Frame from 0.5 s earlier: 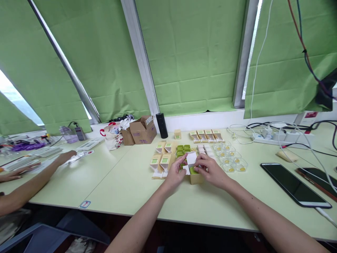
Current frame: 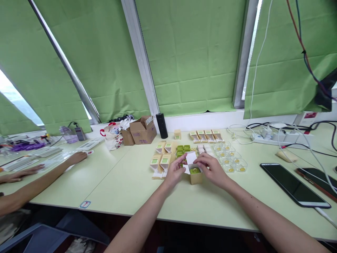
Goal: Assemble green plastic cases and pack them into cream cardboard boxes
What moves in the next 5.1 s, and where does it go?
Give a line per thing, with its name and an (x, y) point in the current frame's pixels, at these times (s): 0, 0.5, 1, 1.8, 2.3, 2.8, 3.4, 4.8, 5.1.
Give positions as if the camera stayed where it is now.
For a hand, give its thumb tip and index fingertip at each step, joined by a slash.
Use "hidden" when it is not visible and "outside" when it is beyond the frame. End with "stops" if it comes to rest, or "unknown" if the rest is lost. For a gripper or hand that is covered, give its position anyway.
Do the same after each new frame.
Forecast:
left hand: (186, 169)/(188, 153) (191, 165)/(188, 155) (193, 166)/(188, 155) (195, 167)/(188, 155) (194, 166)/(187, 156) (194, 166)/(190, 159) (194, 167)/(192, 164) stops
right hand: (198, 162)/(194, 166) (203, 159)/(200, 153) (201, 161)/(199, 153) (198, 162)/(198, 155) (196, 165)/(196, 156) (196, 165)/(196, 156) (200, 162)/(198, 161) (200, 175)/(200, 174) (199, 175)/(201, 175)

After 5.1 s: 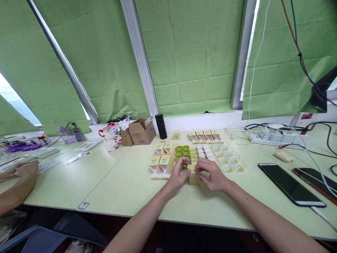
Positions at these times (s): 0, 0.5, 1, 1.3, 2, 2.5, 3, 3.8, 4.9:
cream cardboard box: (194, 176) (194, 175) (194, 174) (196, 173) (197, 173) (199, 174) (196, 171) (175, 137) (176, 138)
left hand: (192, 170)/(190, 163) (193, 171)/(190, 163) (190, 167)/(190, 160) (188, 166)/(189, 162) (187, 166)/(188, 167) (200, 178)/(201, 167) (195, 170)/(199, 162) (175, 136)/(177, 131) (175, 140)/(177, 136)
right hand: (198, 176)/(199, 176) (199, 175)/(201, 177) (200, 174)/(196, 164) (204, 175)/(195, 165) (210, 164)/(202, 161) (210, 160)/(204, 157) (210, 159)/(204, 156) (208, 161)/(202, 157) (207, 162)/(199, 158)

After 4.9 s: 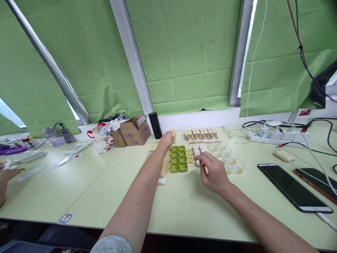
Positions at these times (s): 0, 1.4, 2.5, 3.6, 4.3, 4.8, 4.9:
green plastic case lid: (183, 167) (183, 167) (188, 168) (192, 163) (190, 160) stops
left hand: (170, 141)/(172, 135) (178, 165)/(181, 165) (185, 173)/(188, 177) (186, 165)/(189, 156) (187, 162)/(187, 158) (186, 162)/(187, 162) (184, 162)/(187, 163)
right hand: (203, 165)/(195, 162) (196, 171)/(194, 171) (194, 173)/(190, 159) (194, 166)/(194, 152) (192, 169)/(191, 154) (193, 167)/(191, 156) (194, 166)/(191, 156)

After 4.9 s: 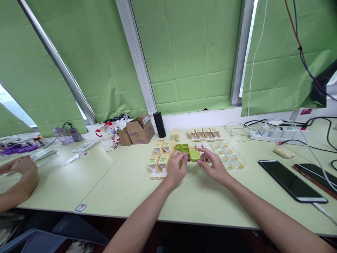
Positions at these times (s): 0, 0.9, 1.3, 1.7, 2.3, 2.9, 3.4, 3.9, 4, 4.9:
green plastic case lid: (194, 155) (194, 159) (184, 150) (186, 151) (185, 152) (189, 153) (190, 155) (192, 156) (193, 157) (194, 161)
small cream plastic ring insert: hidden hidden hidden hidden (198, 158) (198, 153) (202, 149) (198, 156) (197, 157) hidden
left hand: (188, 156)/(191, 158) (188, 162)/(197, 156) (185, 156)/(181, 145) (189, 157)/(183, 146) (189, 157)/(183, 147) (190, 160)/(186, 149) (192, 161)/(188, 150) (193, 163)/(190, 151) (193, 164)/(191, 152) (196, 166)/(194, 155)
right hand: (197, 160)/(195, 151) (196, 161)/(194, 153) (200, 163)/(195, 161) (199, 166)/(194, 165) (201, 158)/(196, 161) (201, 152)/(199, 152) (204, 150)/(202, 151) (197, 157)/(199, 155) (198, 158)/(198, 156) (198, 159)/(195, 160)

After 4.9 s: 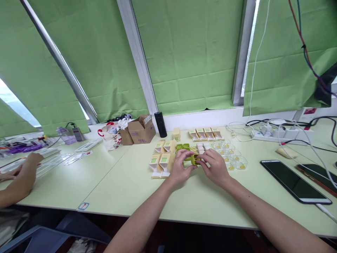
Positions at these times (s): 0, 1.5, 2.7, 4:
left hand: (197, 166)/(195, 155) (194, 163)/(193, 151) (192, 158)/(191, 161) (191, 158)/(190, 162)
right hand: (199, 159)/(196, 160) (201, 162)/(194, 155) stops

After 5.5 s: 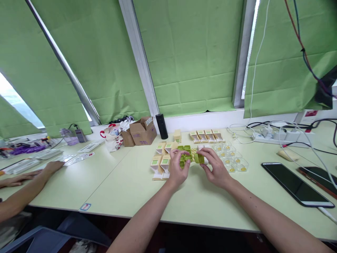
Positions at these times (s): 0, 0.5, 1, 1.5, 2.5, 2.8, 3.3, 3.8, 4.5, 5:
green plastic case lid: (199, 159) (197, 160) (196, 160) (196, 160) (196, 159) (197, 157) (196, 156) (196, 156) (195, 159) (187, 154)
left hand: (189, 159)/(189, 156) (195, 165)/(195, 153) (194, 164)/(195, 154) (193, 164)/(194, 154) (194, 163)/(194, 152) (193, 162)/(194, 153) (192, 159)/(193, 156) (191, 158)/(192, 157) (193, 163)/(196, 152) (189, 160)/(185, 150)
right hand: (203, 163)/(196, 152) (201, 164)/(195, 158) (201, 164)/(194, 160) (201, 164)/(194, 160) (200, 163)/(194, 156) (201, 161)/(198, 152) (204, 158)/(200, 152) (201, 161)/(199, 153) (199, 163)/(198, 154) (216, 157)/(209, 153)

